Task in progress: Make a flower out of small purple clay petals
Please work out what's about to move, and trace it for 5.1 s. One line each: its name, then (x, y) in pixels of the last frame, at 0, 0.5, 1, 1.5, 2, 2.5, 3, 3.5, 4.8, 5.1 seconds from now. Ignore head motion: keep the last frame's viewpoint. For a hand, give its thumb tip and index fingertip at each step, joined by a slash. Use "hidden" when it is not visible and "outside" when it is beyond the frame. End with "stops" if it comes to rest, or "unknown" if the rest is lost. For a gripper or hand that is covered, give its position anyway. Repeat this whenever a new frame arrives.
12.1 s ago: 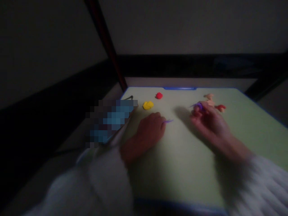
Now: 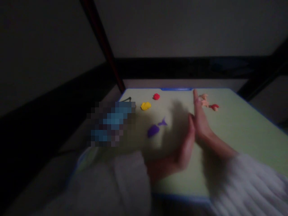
purple clay piece: hidden (175, 118) (168, 118) (180, 117) (177, 117) (176, 118) (181, 112) (175, 115) (173, 110) (177, 111)
small purple clay bit: hidden hidden hidden hidden hidden hidden hidden hidden (184, 114) (179, 124)
right hand: (195, 101)/(191, 90) (196, 104)/(186, 94) (174, 123)/(174, 119) (184, 112)/(184, 109) (183, 114)/(180, 109) (184, 117)/(179, 113) (182, 114)/(181, 111) (184, 117)/(182, 116) (185, 115)/(183, 113) (180, 122)/(179, 120)

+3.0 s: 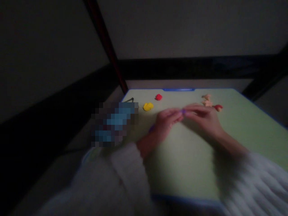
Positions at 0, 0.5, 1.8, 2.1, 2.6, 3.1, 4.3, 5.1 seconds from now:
purple clay piece: (182, 112) (177, 116) (175, 111) (179, 111) (180, 114) (180, 116) (178, 110) (183, 115)
small purple clay bit: hidden hidden (185, 115) (181, 125) stops
left hand: (182, 114)/(182, 113) (184, 117)/(181, 114) (176, 111)/(175, 109) (180, 112)/(178, 110) (183, 117)/(182, 114) (183, 118)/(184, 117) (178, 111)/(178, 109) (182, 116)/(182, 115)
right hand: (184, 114)/(183, 111) (186, 117)/(183, 116) (187, 115)/(185, 114) (182, 123)/(181, 120) (186, 116)/(184, 116) (186, 119)/(185, 119) (183, 116)/(182, 118) (185, 118)/(184, 118)

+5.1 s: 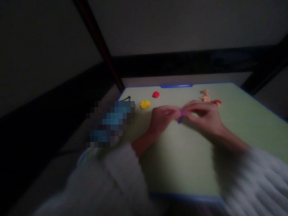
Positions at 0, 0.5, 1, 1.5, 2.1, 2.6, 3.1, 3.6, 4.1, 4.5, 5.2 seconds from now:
purple clay piece: (181, 112) (180, 115) (181, 110) (182, 113) (185, 113) (186, 115) (186, 118) (186, 121) (185, 115) hidden hidden
small purple clay bit: hidden (188, 109) (190, 120) stops
small purple clay bit: hidden hidden hidden hidden hidden hidden (192, 125) (195, 132) (195, 132) hidden hidden
left hand: (180, 113)/(180, 112) (180, 114)/(180, 113) (180, 111)/(179, 108) (179, 110)/(182, 112) (183, 116)/(182, 114) (182, 118)/(183, 117) (185, 137)/(186, 137) (186, 124)/(182, 119) (172, 106)/(183, 109) (158, 105)/(181, 104) (156, 105)/(180, 105)
right hand: (183, 115)/(182, 114) (188, 109)/(190, 109) (189, 120)/(187, 115) (185, 114)/(184, 114) (185, 117)/(185, 117) (186, 117)/(186, 117) (192, 128)/(192, 128) (188, 125)/(183, 122) (185, 116)/(183, 115) (173, 151)/(161, 126) (175, 147)/(162, 126)

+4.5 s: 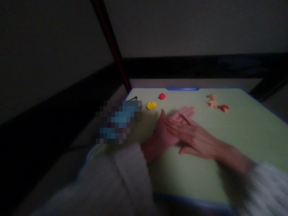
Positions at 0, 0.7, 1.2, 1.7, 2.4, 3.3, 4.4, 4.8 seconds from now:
purple clay piece: hidden hidden (176, 127) (174, 127) (172, 126) (175, 131) (179, 133) (179, 133)
left hand: (164, 107)/(188, 107) (163, 106)/(187, 108) (164, 107)/(187, 108) (163, 109)/(187, 109) (162, 106)/(185, 105) (167, 106)/(190, 106) (170, 119)/(175, 119) (172, 121)/(175, 121)
right hand: (178, 153)/(167, 127) (180, 149)/(168, 127) (179, 144)/(169, 124) (181, 144)/(171, 128) (184, 138)/(173, 122) (178, 136)/(172, 130) (195, 153)/(203, 160) (182, 153)/(188, 156)

